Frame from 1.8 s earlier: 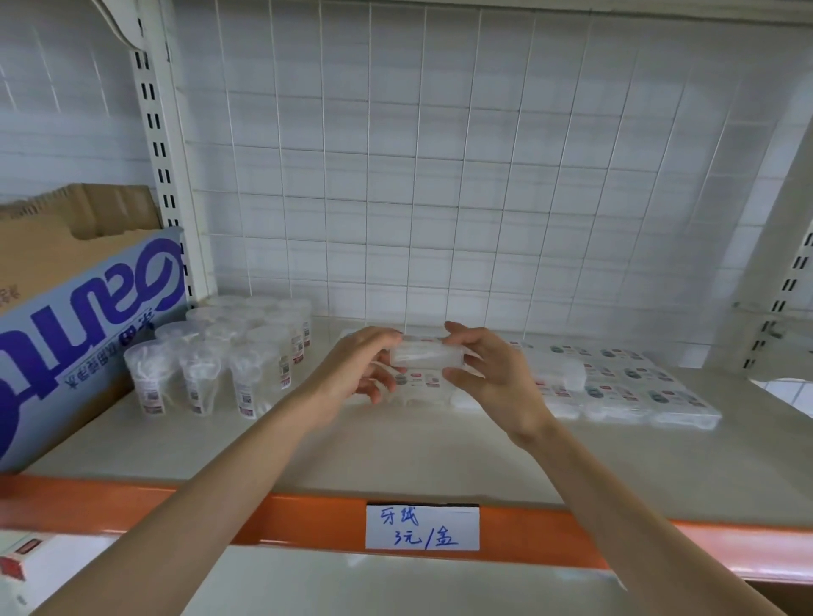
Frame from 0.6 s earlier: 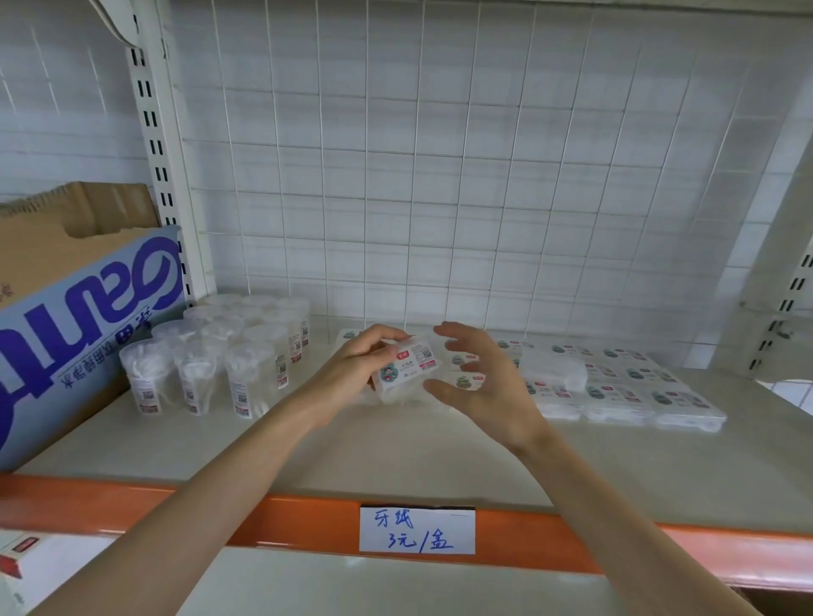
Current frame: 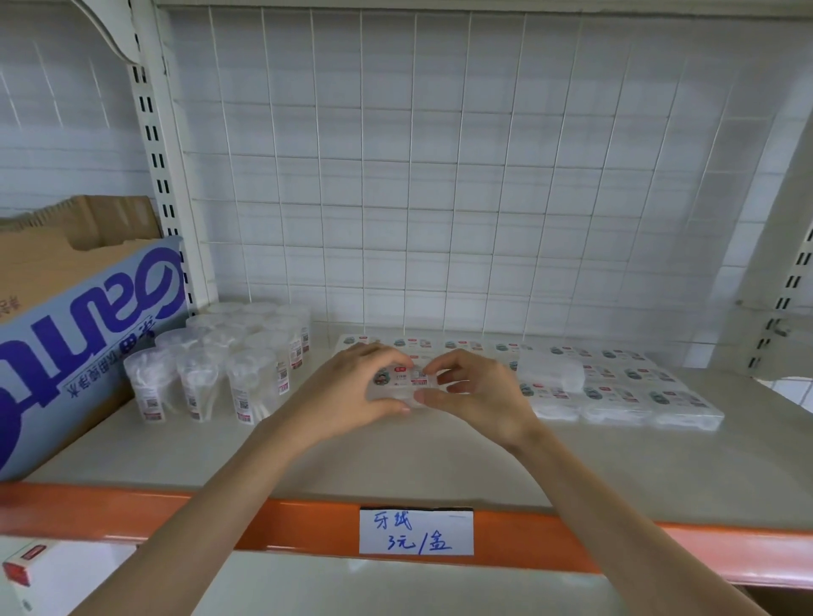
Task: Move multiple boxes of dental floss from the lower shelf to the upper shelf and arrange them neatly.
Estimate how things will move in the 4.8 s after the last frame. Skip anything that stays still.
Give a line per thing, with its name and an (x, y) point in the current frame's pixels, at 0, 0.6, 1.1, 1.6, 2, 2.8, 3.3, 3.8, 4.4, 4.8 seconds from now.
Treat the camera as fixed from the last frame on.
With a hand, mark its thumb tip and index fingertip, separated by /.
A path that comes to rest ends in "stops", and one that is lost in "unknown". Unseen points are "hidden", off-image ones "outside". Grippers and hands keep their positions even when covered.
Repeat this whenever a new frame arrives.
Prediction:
clear dental floss box: (404, 382) (345, 419) stops
clear dental floss box: (550, 371) (550, 371) (550, 371) (550, 371) (549, 364) (416, 363) (404, 349) (400, 349) (403, 352) (407, 378)
left hand: (410, 404)/(414, 357) (348, 435)/(362, 390) (353, 433)/(369, 388) (360, 444)/(360, 382) (397, 381)/(398, 356) (372, 339)/(383, 353) (376, 354)/(381, 329) (346, 317)/(370, 339) (375, 345)/(375, 335) (380, 360)/(386, 346)
right hand: (417, 391)/(424, 374) (428, 393)/(423, 388) (430, 396)/(424, 390) (435, 390)/(429, 379) (521, 380)/(528, 342) (417, 382)/(425, 343) (434, 345)/(442, 330) (430, 363)/(427, 338) (436, 382)/(425, 356) (422, 368)/(424, 347)

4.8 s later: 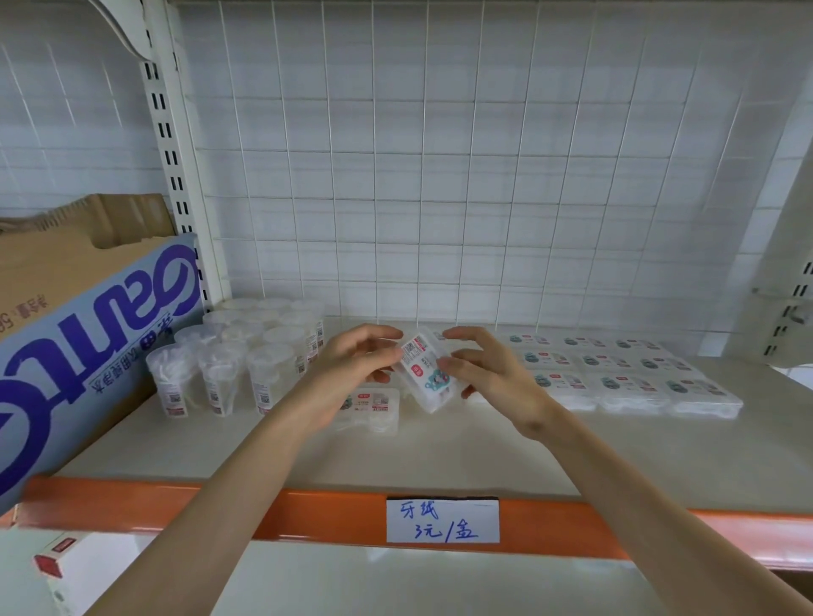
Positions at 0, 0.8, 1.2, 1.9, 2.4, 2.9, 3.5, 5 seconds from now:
clear dental floss box: (427, 370) (430, 373) (446, 369) (437, 412) stops
left hand: (399, 353)/(404, 339) (404, 346)/(415, 342) (386, 371)/(393, 358) (373, 421)/(386, 387) (386, 428)/(384, 385) (385, 431)/(377, 386) (534, 568)/(499, 477) (488, 575)/(474, 523)
right hand: (441, 360)/(442, 339) (423, 401)/(423, 351) (435, 391)/(444, 354) (434, 430)/(434, 401) (434, 429)/(432, 401) (449, 436)/(458, 390) (627, 560)/(617, 490) (509, 546)/(509, 506)

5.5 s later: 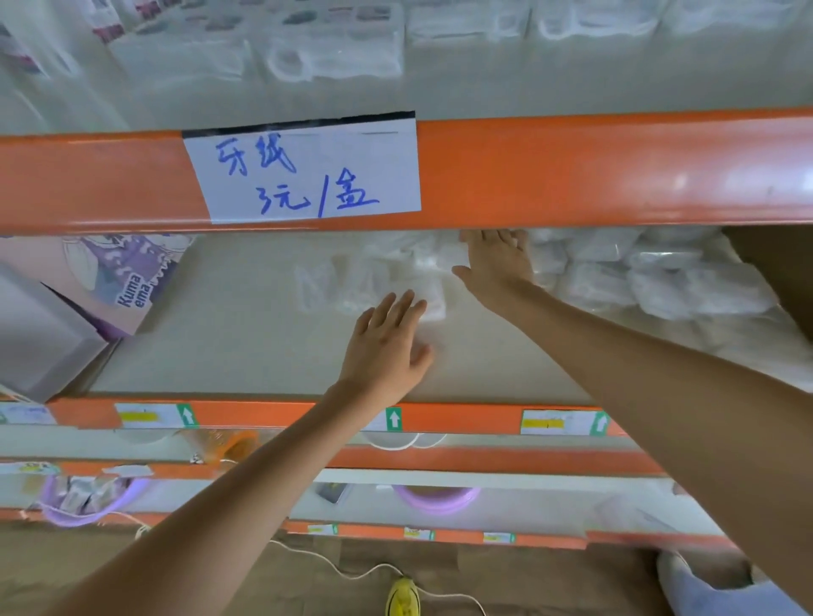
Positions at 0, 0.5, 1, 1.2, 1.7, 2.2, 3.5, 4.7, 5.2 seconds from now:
clear dental floss box: (419, 298) (418, 334) (424, 335) (428, 351) (443, 393) (450, 459) outside outside outside
clear dental floss box: hidden (491, 334) (497, 353) (503, 367) (572, 425) hidden outside outside outside
left hand: (429, 340)/(422, 297) (410, 369)/(408, 351) (410, 355)/(413, 340) (407, 372)/(420, 353) (409, 402)/(440, 390) (497, 524)/(536, 465) outside outside outside
right hand: (455, 262)/(466, 233) (485, 343)/(488, 300) (494, 363)/(493, 320) (501, 374)/(496, 330) (540, 420)/(537, 352) (682, 454)/(687, 299) outside outside outside

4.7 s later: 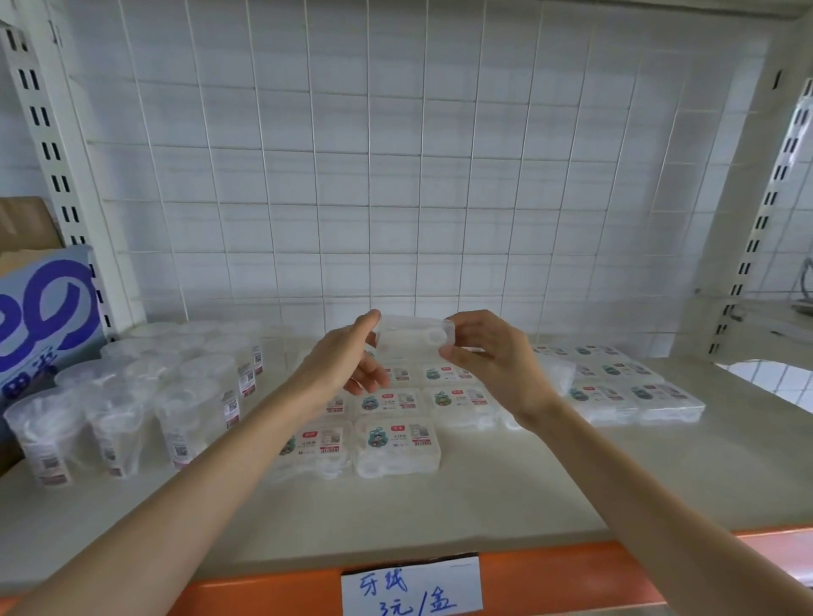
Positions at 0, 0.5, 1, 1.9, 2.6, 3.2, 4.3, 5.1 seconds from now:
clear dental floss box: (413, 334) (420, 337) (426, 354) (433, 382) (481, 421) (478, 440) stops
clear dental floss box: (549, 372) (549, 372) (549, 372) (549, 372) (549, 372) (549, 372) (531, 366) (559, 402)
left hand: (378, 313)/(383, 348) (400, 348)/(400, 325) (414, 345)/(409, 335) (401, 356)/(415, 359) (412, 471)/(414, 403) (415, 471)/(414, 406) (492, 365)/(496, 359) (520, 373)/(508, 360)
right hand: (443, 351)/(445, 329) (453, 333)/(449, 315) (438, 362)/(432, 338) (423, 407)/(430, 367) (473, 444)/(471, 398) (473, 469)/(465, 420) (532, 391)/(539, 344) (570, 396)/(559, 378)

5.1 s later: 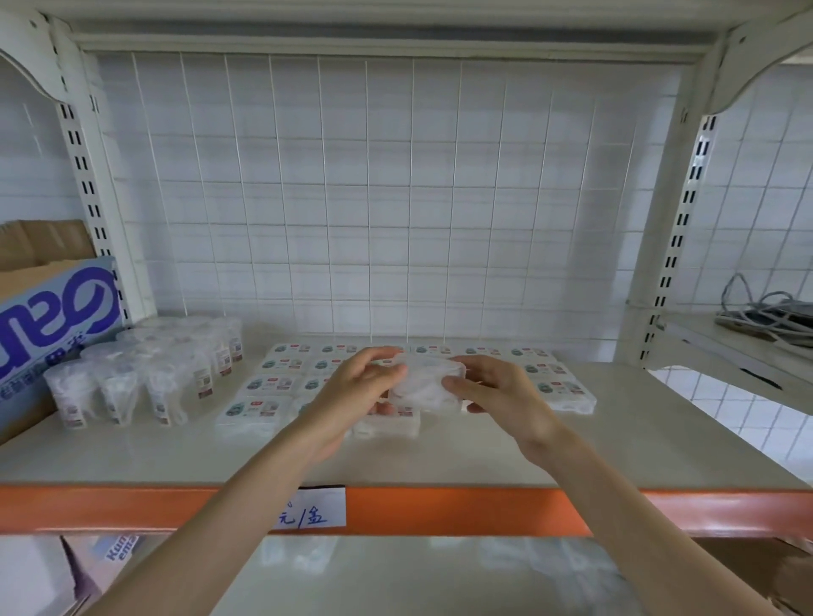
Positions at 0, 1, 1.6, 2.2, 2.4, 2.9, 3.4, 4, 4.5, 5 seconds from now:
clear dental floss box: (427, 382) (441, 395) (449, 395) (471, 412) (483, 418) (458, 421) stops
left hand: (405, 360)/(405, 351) (423, 383)/(421, 369) (425, 394)/(433, 375) (407, 401)/(415, 387) (412, 424)/(406, 396) (411, 432)/(412, 398) (415, 433)/(411, 397) (419, 433)/(409, 405) (445, 474)/(426, 412) outside/(529, 581)
right hand: (443, 380)/(441, 367) (453, 385)/(445, 369) (443, 415)/(463, 354) (467, 439)/(472, 398) (478, 441)/(486, 403) (454, 440)/(460, 405) (448, 433)/(452, 401) (452, 417)/(463, 392) (512, 472)/(518, 435) outside/(615, 592)

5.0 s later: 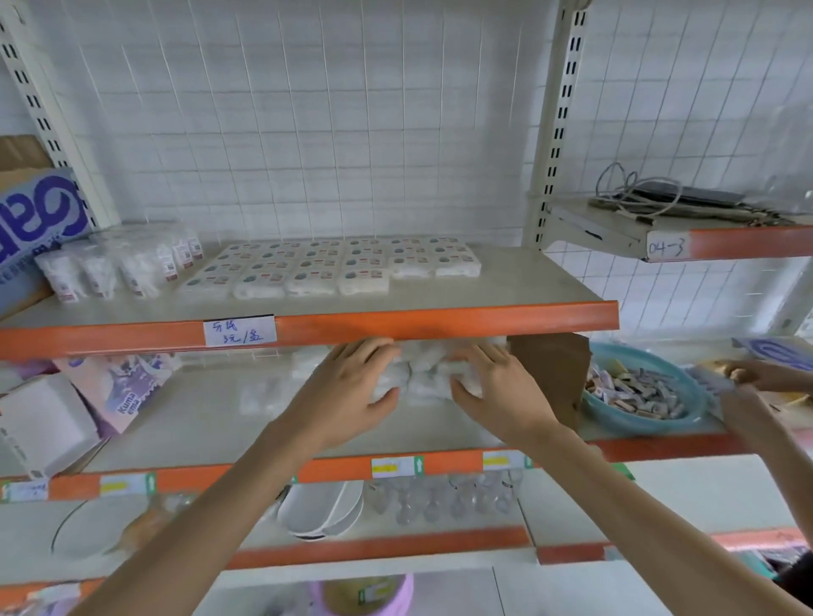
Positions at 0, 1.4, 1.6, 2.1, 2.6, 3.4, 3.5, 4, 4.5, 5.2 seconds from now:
clear dental floss box: hidden (458, 385) (447, 385) (399, 402) (380, 409) (348, 315) (348, 298) (331, 233) (337, 223) (336, 223)
clear dental floss box: hidden (486, 381) (476, 376) (448, 395) (443, 400) (436, 334) (433, 312) (406, 237) (394, 238) (381, 240)
left hand: (394, 387)/(394, 358) (455, 394)/(448, 377) (444, 395)/(436, 378) (394, 411)/(388, 382) (378, 421)/(370, 383) (352, 337)/(342, 289) (350, 317)/(342, 272) (337, 244)/(327, 210) (338, 230)/(332, 205) (337, 234)/(332, 200)
right hand: (455, 382)/(453, 363) (474, 396)/(482, 376) (467, 387)/(477, 366) (439, 408)/(446, 375) (431, 415)/(435, 376) (420, 356)/(424, 309) (417, 335)/(423, 290) (394, 255)/(405, 225) (385, 250)/(398, 229) (342, 215)/(347, 212)

